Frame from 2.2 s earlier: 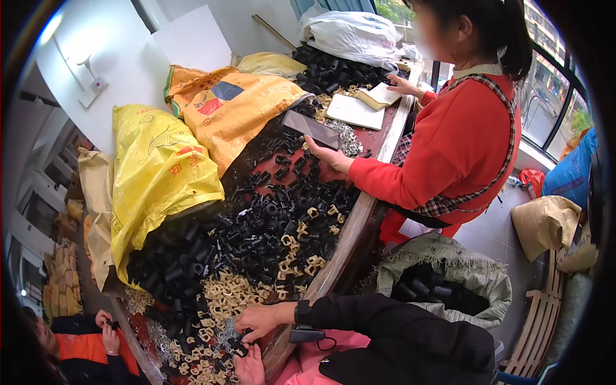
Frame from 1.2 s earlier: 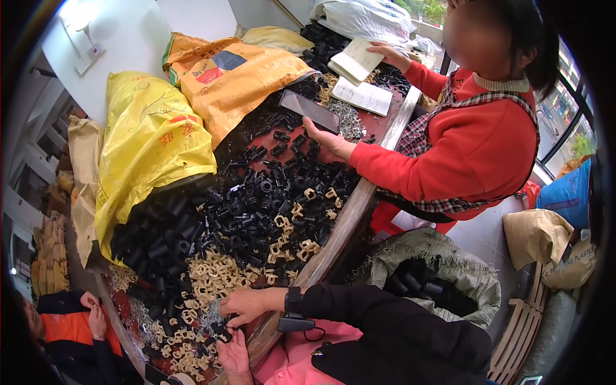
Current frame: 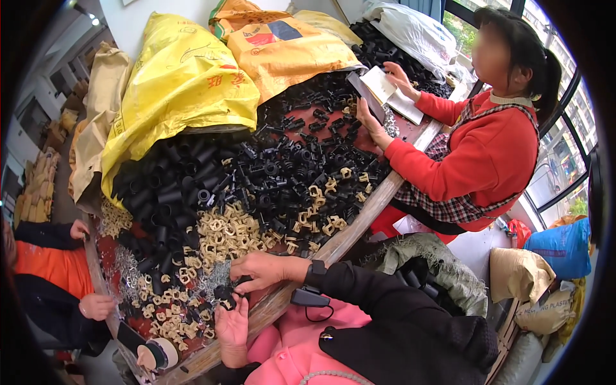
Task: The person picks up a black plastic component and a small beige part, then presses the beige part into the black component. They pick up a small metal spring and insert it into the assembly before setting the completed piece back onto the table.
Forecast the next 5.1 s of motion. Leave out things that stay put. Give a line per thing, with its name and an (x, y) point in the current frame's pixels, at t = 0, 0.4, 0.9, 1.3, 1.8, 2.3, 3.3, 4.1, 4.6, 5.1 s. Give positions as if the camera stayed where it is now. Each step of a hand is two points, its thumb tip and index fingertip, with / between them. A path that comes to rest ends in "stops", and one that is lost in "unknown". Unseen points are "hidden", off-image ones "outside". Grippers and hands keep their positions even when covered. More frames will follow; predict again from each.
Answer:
right hand: (240, 293)/(239, 281) (241, 294)/(240, 282) (239, 294)/(239, 282) (242, 296)/(242, 284) (251, 303)/(247, 285) stops

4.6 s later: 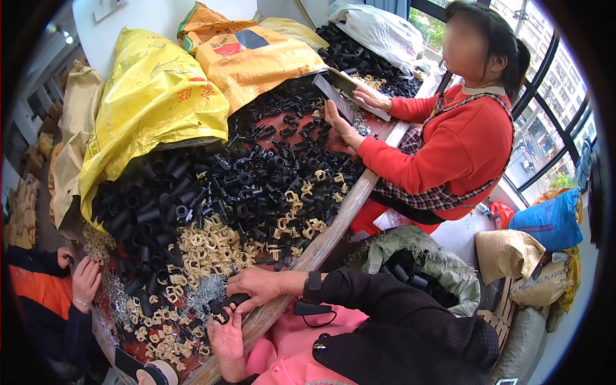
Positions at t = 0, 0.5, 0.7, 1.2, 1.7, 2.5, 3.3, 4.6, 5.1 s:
black plastic component: (229, 303) (229, 303) (230, 303) (230, 303) (230, 302) (230, 301) (230, 301) (245, 309) (248, 313)
small beige plastic part: (218, 319) (219, 318) (218, 318) (219, 319) (220, 320) hidden hidden (240, 323) (241, 325)

